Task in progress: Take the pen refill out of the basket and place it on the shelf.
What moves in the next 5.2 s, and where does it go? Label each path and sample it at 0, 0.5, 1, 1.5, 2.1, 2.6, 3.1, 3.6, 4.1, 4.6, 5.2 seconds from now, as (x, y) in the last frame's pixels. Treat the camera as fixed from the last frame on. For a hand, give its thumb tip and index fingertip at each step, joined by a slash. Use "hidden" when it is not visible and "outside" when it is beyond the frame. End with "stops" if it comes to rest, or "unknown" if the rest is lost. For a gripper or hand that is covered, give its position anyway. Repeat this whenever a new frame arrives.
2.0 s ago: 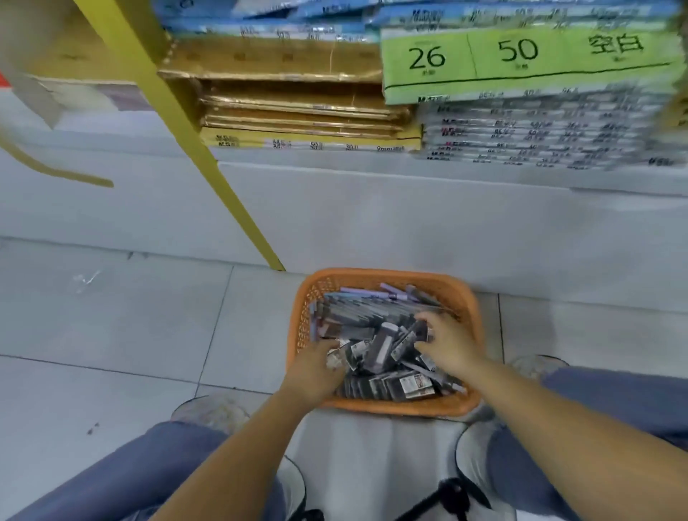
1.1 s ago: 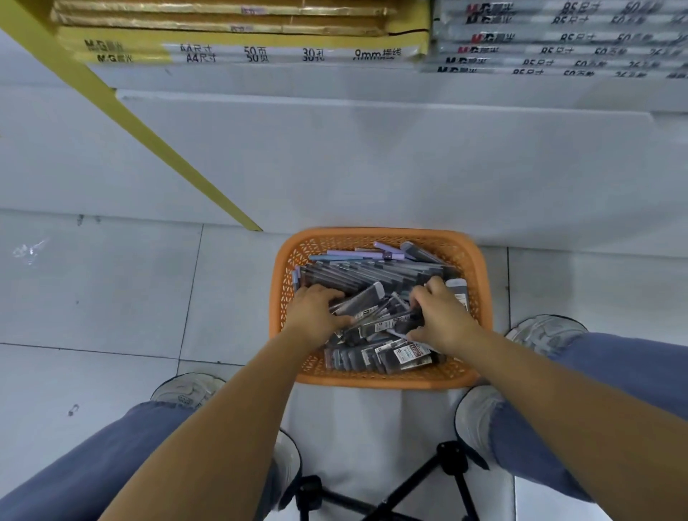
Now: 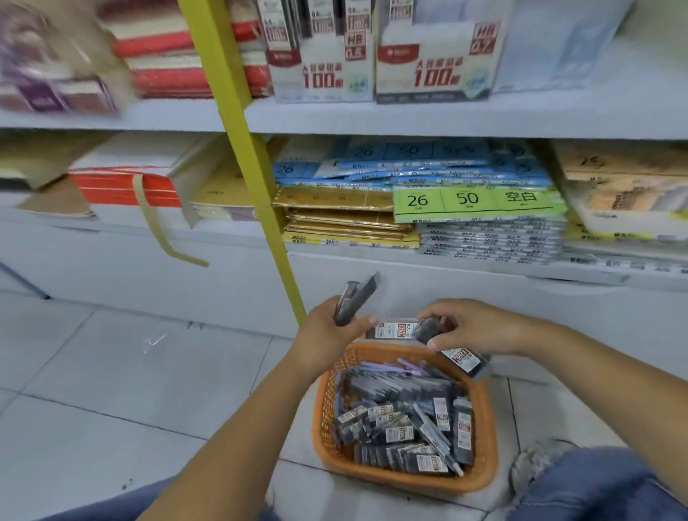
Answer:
bunch of pencil lead refill cases: (355, 300) (348, 244) (345, 207) (303, 186) (264, 151) (292, 80) (304, 79) (307, 101) (303, 97) (295, 85) (315, 95)
grey lead refill case: (454, 349) (440, 241) (394, 215) (339, 178) (355, 133) outside outside outside outside hidden hidden
grey lead refill case: hidden hidden hidden hidden (287, 156) (316, 83) (330, 82) (351, 92) (384, 34) outside outside
grey lead refill case: hidden hidden hidden hidden hidden hidden hidden hidden hidden (318, 91) (340, 94)
left hand: (374, 316)/(353, 323) (367, 246)/(375, 233) (369, 199)/(379, 193) (335, 186)/(328, 166) (293, 153)/(275, 132) (323, 71)/(304, 56) (337, 76)/(329, 55) (338, 76)/(334, 73) (332, 81)/(323, 68) (325, 75)/(319, 67) (346, 82)/(342, 81)
right hand: (425, 345)/(413, 322) (406, 217)/(398, 172) (380, 176)/(388, 152) (344, 208)/(356, 198) (380, 128)/(396, 92) outside outside (353, 120)/(353, 67) (422, 5)/outside outside (362, 53)/(360, 28)

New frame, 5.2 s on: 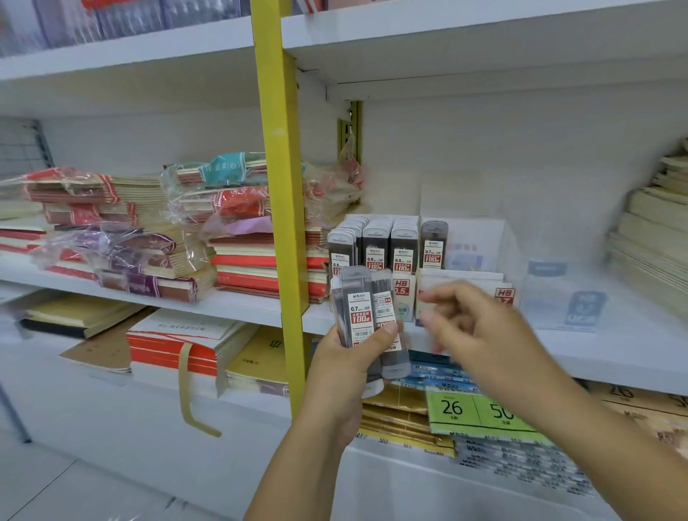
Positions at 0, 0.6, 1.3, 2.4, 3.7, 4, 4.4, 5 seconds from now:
bunch of pencil lead refill cases: (368, 322) (345, 325) (356, 317) (367, 345) (390, 356) hidden hidden hidden
grey lead refill case: (388, 322) (412, 339) (436, 242) (434, 250) stops
grey lead refill case: hidden hidden hidden (501, 222) (461, 251) stops
grey lead refill case: hidden hidden hidden hidden (412, 346) (443, 340) (439, 354) (388, 220)
grey lead refill case: hidden hidden hidden hidden hidden (391, 368) (391, 350) (341, 329)
left hand: (399, 327)/(390, 312) (378, 331)/(376, 319) (368, 310)/(375, 315) (377, 342)/(391, 354) (419, 339)/(424, 324) (422, 351)/(426, 347) (442, 387)/(424, 351) (350, 325)/(358, 314)
right hand: (414, 314)/(414, 299) (443, 333)/(425, 321) (435, 220)/(436, 209) (517, 202)/(536, 191) (415, 310)/(401, 283) (450, 322)/(444, 315) (464, 341)/(461, 316) (410, 198)/(405, 175)

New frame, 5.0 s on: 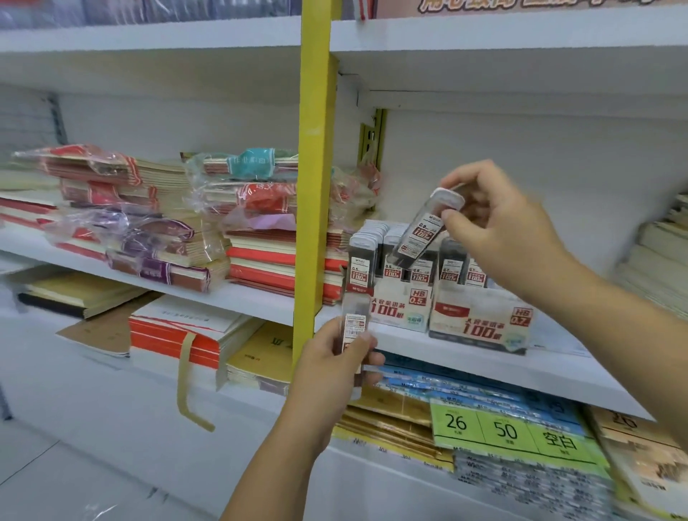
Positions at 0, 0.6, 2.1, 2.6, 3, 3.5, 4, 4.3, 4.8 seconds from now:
grey lead refill case: (424, 230) (388, 270) (388, 270) hidden hidden hidden hidden hidden hidden
grey lead refill case: (354, 333) (349, 332) (410, 233) (391, 270) stops
left hand: (366, 330)/(374, 320) (357, 332)/(357, 312) (375, 314)/(350, 271) (373, 314)/(352, 272) unknown
right hand: (441, 210)/(441, 188) (405, 240)/(397, 222) (405, 233)/(415, 197) (386, 248)/(379, 240) (390, 240)/(388, 230) (434, 506)/(423, 503) outside outside outside

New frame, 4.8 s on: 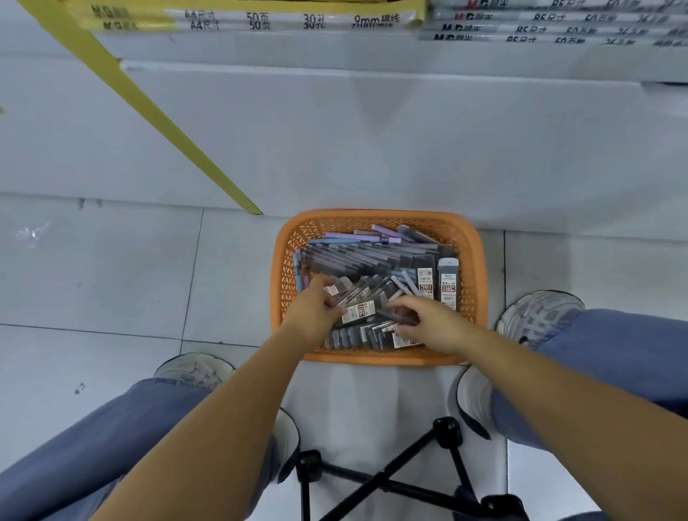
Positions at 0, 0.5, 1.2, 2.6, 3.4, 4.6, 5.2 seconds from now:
bunch of pencil lead refill cases: (349, 301) (336, 303) (344, 280) hidden hidden hidden hidden
grey lead refill case: (396, 314) (393, 320) (394, 283) hidden hidden hidden hidden
left hand: (342, 306)/(339, 286) (322, 310)/(323, 304) (356, 309)/(351, 274) unknown
right hand: (395, 330)/(384, 304) (401, 325)/(397, 314) (365, 277)/(356, 255) unknown

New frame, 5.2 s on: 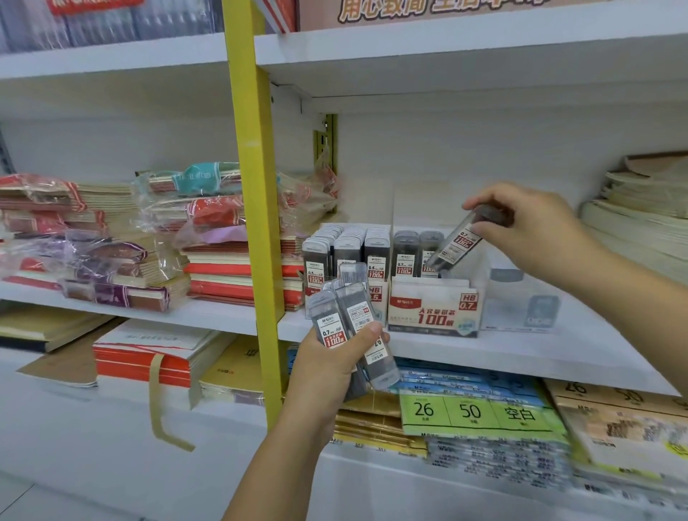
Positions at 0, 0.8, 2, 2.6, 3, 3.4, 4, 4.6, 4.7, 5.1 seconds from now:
bunch of pencil lead refill cases: (350, 333) (356, 337) (347, 327) (353, 326) (354, 327) (368, 349) (341, 346) (329, 341) (327, 341) (321, 332)
grey lead refill case: (462, 241) (432, 258) hidden hidden hidden hidden hidden hidden hidden hidden
grey lead refill case: (368, 335) (374, 339) (443, 240) (457, 246) (455, 258) (457, 259) (457, 259) (457, 259) (457, 259) hidden
grey lead refill case: hidden hidden hidden hidden hidden hidden (414, 347) (399, 359) (398, 364) (471, 228)
grey lead refill case: hidden hidden (362, 311) (368, 310) (370, 311) (398, 334) (393, 326) (373, 310) (371, 308) (372, 304)
left hand: (375, 323)/(365, 313) (385, 329)/(374, 317) (373, 326)/(364, 313) (377, 323)/(366, 313) (381, 324)/(370, 314) (411, 351)/(402, 336) (384, 344)/(374, 330) (367, 325)/(363, 317) (361, 322)/(362, 317) (353, 313)/(352, 306)
right hand: (469, 226)/(461, 204) (414, 308)/(410, 300) (446, 226)/(445, 206) (455, 225)/(451, 214) (449, 231)/(451, 225) (398, 316)/(393, 287) (432, 344)/(423, 293) (412, 356)/(395, 307) (409, 364)/(384, 315) (468, 235)/(475, 173)

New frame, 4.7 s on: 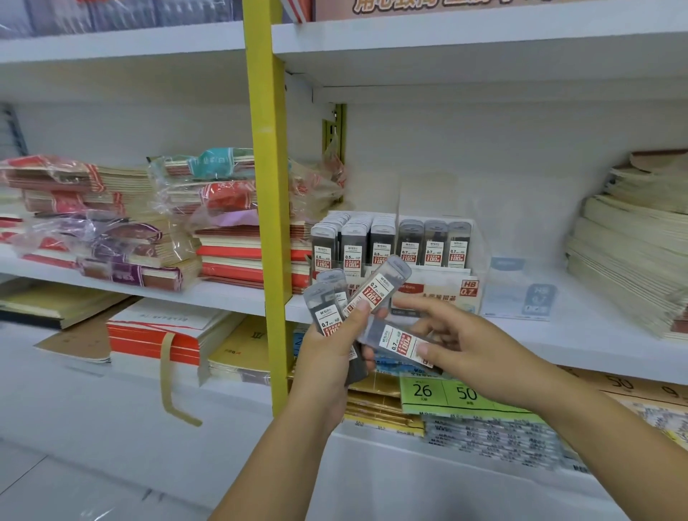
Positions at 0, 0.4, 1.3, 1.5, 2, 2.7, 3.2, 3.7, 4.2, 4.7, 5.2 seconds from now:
bunch of pencil lead refill cases: (333, 320) (328, 312) (339, 313) (344, 316) (343, 312) (376, 321) hidden hidden hidden hidden hidden
grey lead refill case: (400, 343) (474, 216) (461, 233) (461, 233) hidden hidden hidden hidden hidden hidden hidden
grey lead refill case: (376, 290) (377, 286) (393, 292) (399, 292) (466, 232) (461, 244) hidden hidden hidden hidden hidden
grey lead refill case: hidden hidden hidden hidden hidden (389, 320) (474, 222) (462, 235) (454, 237) (454, 237) hidden
grey lead refill case: hidden hidden hidden hidden hidden hidden (367, 320) (364, 306) (377, 308) (432, 212) (410, 249)
left hand: (366, 302)/(367, 300) (359, 294)/(357, 289) (375, 300)/(374, 295) (381, 304)/(380, 300) (355, 310)/(362, 300) (396, 321)/(399, 306) (370, 314)/(381, 301) (365, 307)/(376, 299) (379, 305)/(390, 296) (399, 312)/(378, 263) (396, 316)/(380, 267)
right hand: (410, 344)/(388, 297) (471, 223)/(480, 163) (427, 257)/(421, 236) (419, 274)/(419, 259) (471, 212)/(465, 200) (407, 294)/(401, 271) (493, 207)/(506, 192) (465, 219)/(464, 203) (415, 262)/(403, 239) (444, 192)/(452, 175) (409, 229)/(407, 218)

